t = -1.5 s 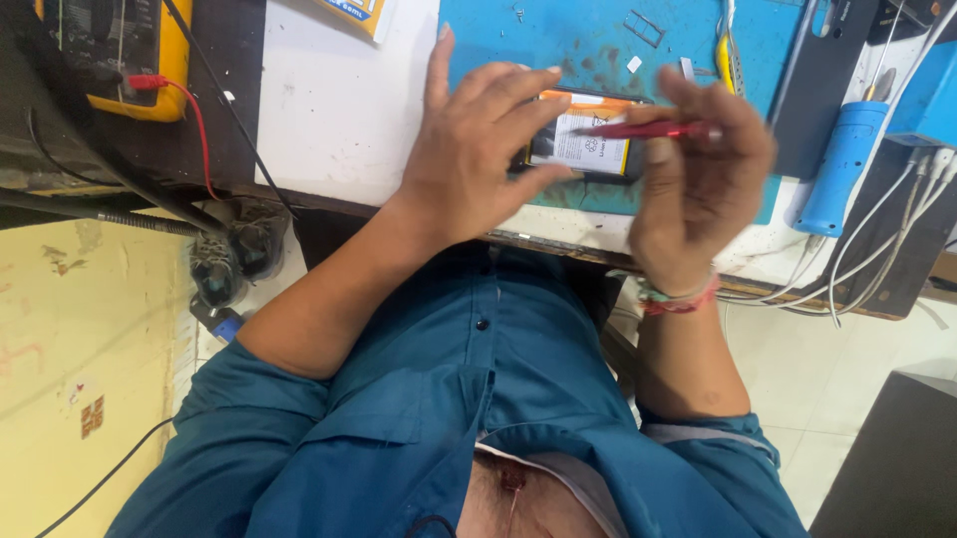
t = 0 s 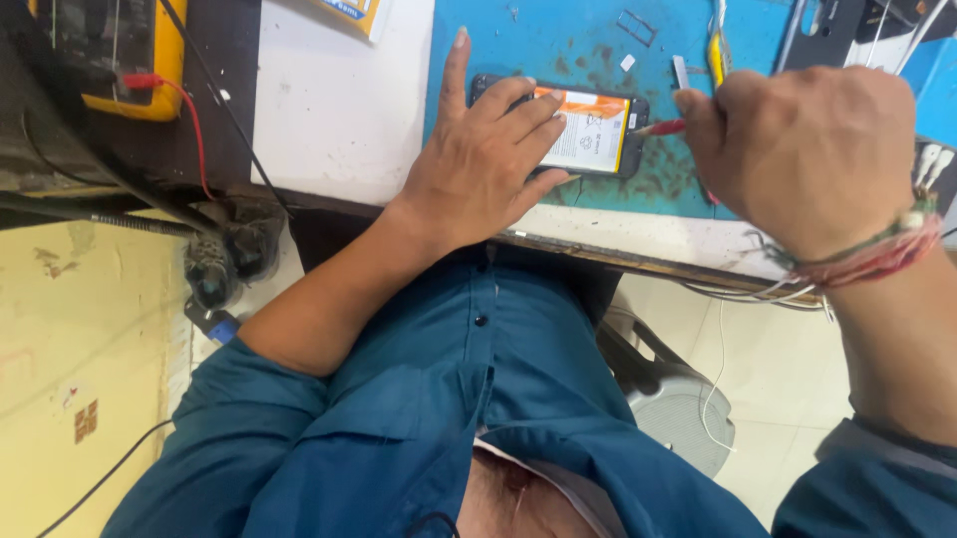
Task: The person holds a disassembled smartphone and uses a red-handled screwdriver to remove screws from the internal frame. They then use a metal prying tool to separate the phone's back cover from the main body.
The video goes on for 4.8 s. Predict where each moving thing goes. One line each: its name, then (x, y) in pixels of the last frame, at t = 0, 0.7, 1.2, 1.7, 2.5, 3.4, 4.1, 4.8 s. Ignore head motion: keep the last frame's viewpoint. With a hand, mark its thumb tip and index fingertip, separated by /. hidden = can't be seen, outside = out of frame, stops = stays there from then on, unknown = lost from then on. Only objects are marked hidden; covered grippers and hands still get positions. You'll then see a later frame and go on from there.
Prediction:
red-handled screwdriver: (668, 127) (641, 139) (642, 63) (570, 27) (609, 103) (544, 135) (515, 112) hidden
left hand: (559, 181)/(554, 123) (561, 177)/(550, 120) (556, 184)/(553, 128) (553, 169)/(540, 139) (524, 128)/(518, 119) (526, 185)/(461, 61) (517, 184)/(451, 61) (519, 177)/(441, 54)
right hand: (676, 127)/(724, 130) (645, 134)/(686, 136) (627, 66)/(649, 52) (567, 22)/outside (622, 90)/(664, 44) (549, 145)/(574, 100) (517, 121)/(530, 74) (483, 118)/(519, 90)

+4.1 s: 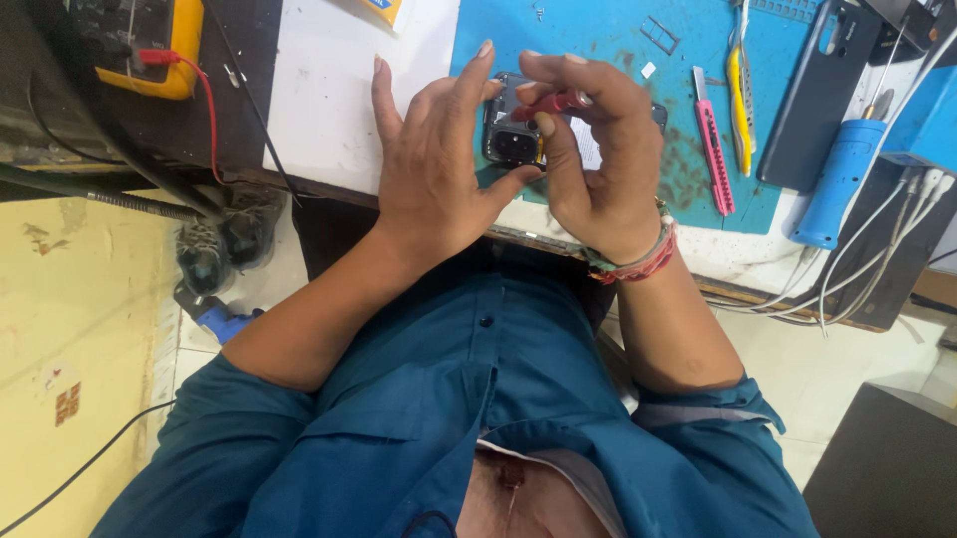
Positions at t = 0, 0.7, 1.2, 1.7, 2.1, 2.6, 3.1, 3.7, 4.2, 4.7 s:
red-handled screwdriver: (547, 106) hidden hidden hidden (595, 43) outside (679, 44) (676, 39) (672, 59) (653, 95)
left hand: (535, 180)/(483, 47) (537, 173)/(473, 40) (539, 174)/(471, 34) (536, 173)/(474, 33) (538, 174)/(482, 36) (522, 175)/(521, 54) (584, 75)/(582, 15) (535, 97)/(538, 40) (558, 127)/(548, 63) (548, 109)/(539, 103)
right hand: (546, 115)/(569, 68) (514, 110)/(553, 83) (506, 95)/(548, 74) (519, 83)/(531, 69) (569, 59)/(596, 41) outside (694, 47)/(758, 4) (681, 40)/outside (675, 57)/(745, 14) (661, 109)/(735, 66)

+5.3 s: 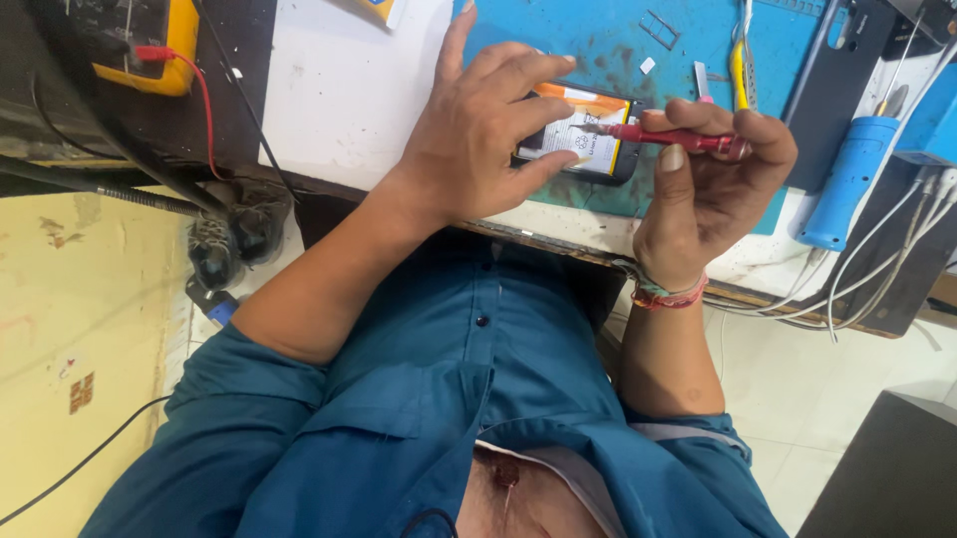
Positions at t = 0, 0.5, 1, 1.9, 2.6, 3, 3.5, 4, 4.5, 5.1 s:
red-handled screwdriver: (662, 138) (657, 140) (651, 136) (725, 121) (688, 111) (695, 111) (706, 113) (703, 106) (700, 105) (658, 144)
left hand: (567, 160)/(561, 117) (551, 141)/(562, 129) (553, 139)/(563, 127) (570, 175)/(576, 40) (568, 178)/(574, 45) (569, 185)/(555, 20) (568, 180)/(551, 10) (570, 175)/(559, 12) stops
right hand: (672, 149)/(740, 123) (664, 151)/(727, 124) (659, 137)/(724, 114) (732, 127)/(802, 96) (695, 95)/(736, 92) (694, 113)/(753, 113) (724, 113)/(761, 108) (712, 100)/(770, 114) (712, 88)/(764, 103) (654, 140)/(694, 118)

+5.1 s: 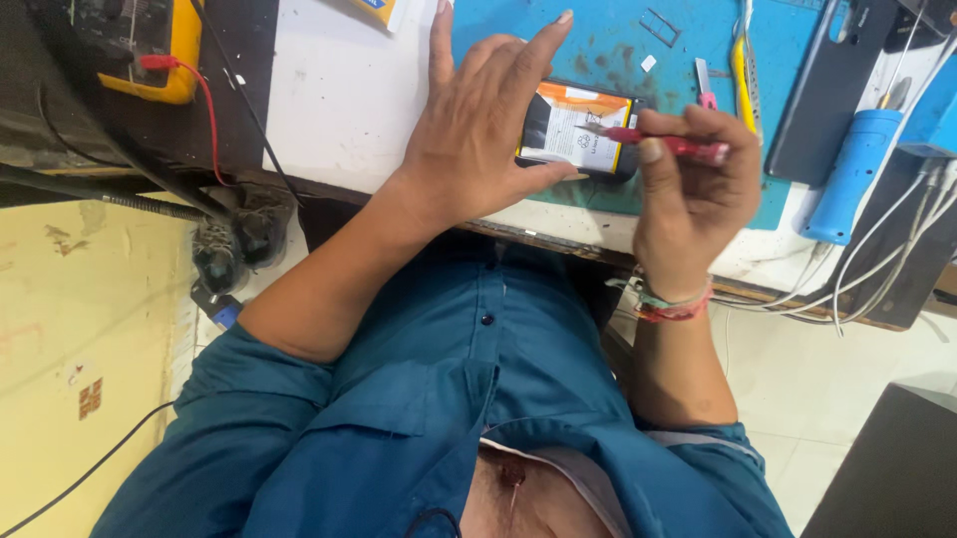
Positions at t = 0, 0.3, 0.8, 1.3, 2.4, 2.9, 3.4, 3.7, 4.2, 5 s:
red-handled screwdriver: (655, 140) (643, 143) (654, 141) (648, 143) (699, 154) (686, 173) (684, 176) (695, 179) (663, 181) (654, 177)
left hand: (572, 176)/(556, 18) (565, 165)/(573, 98) (555, 136)/(563, 126) (554, 138)/(562, 124) (564, 174)/(566, 128) (565, 174)/(555, 143) (562, 173)/(554, 147) (558, 174)/(552, 145) (564, 180)/(576, 145) (582, 246)/(576, 148)
right hand: (651, 137)/(691, 114) (645, 144)/(682, 120) (657, 147)/(711, 117) (646, 145)/(702, 113) (694, 156)/(764, 129) (688, 178)/(738, 157) (684, 181)/(735, 161) (667, 170)/(705, 165) (660, 188)/(703, 198) (659, 186)/(702, 196)

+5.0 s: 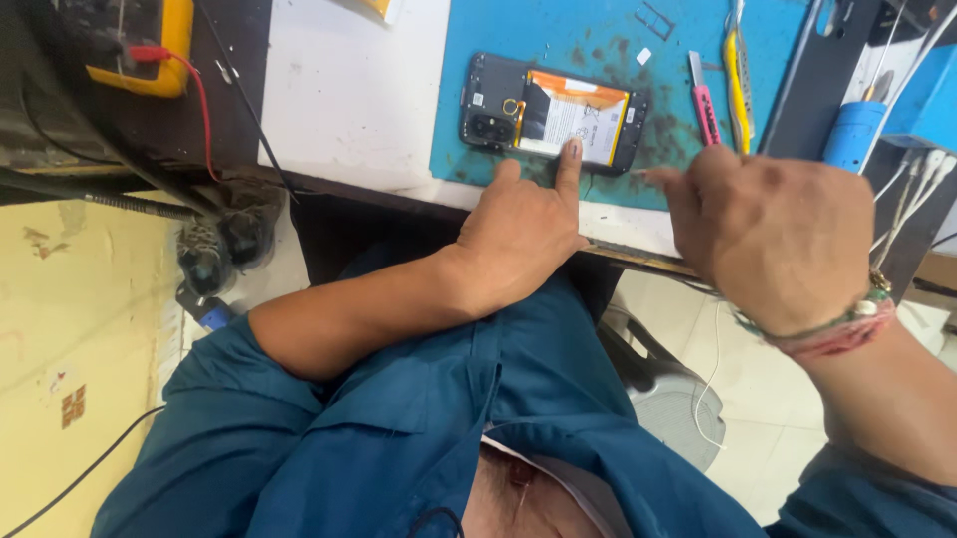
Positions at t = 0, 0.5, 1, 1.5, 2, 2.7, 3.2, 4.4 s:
red-handled screwdriver: (652, 173) (655, 170) (693, 104) (634, 60) (644, 59) (652, 47) (639, 53) (609, 99)
left hand: (579, 244)/(573, 145) (577, 242)/(572, 147) (546, 178)/(518, 88) (529, 176)/(500, 151) (535, 127)/(522, 87) (526, 38)/(535, 21) (516, 102)/(510, 55) (517, 112)/(516, 94)
right hand: (657, 183)/(700, 192) (659, 170)/(710, 186) (692, 101)/(707, 85) (637, 61)/(677, 17) (651, 60)/(698, 25) (661, 50)/(713, 13) (645, 51)/(700, 9) (618, 101)/(670, 62)

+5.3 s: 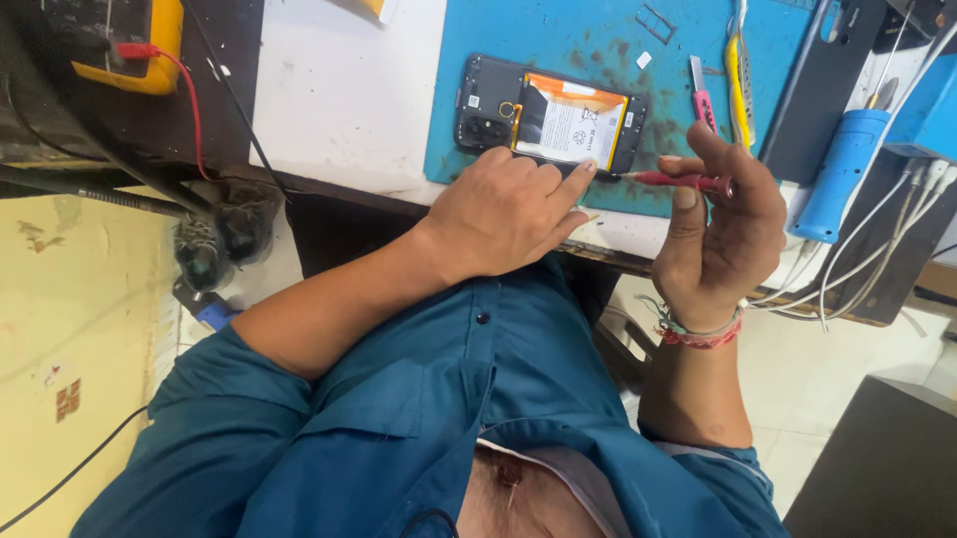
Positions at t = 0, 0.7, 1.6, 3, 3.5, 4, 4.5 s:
red-handled screwdriver: (676, 181) (666, 181) (647, 170) (660, 141) (644, 169) (702, 154) (698, 154)
left hand: (582, 224)/(588, 169) (584, 222)/(590, 168) (583, 219)/(591, 166) (557, 161)/(544, 117) (560, 173)/(556, 160) (576, 199)/(563, 163) (573, 197)/(563, 165)
right hand: (686, 185)/(736, 146) (649, 181)/(692, 187) (645, 181)/(697, 190) (684, 153)/(733, 125) (649, 180)/(693, 156) (718, 155)/(766, 119) (710, 151)/(755, 119)

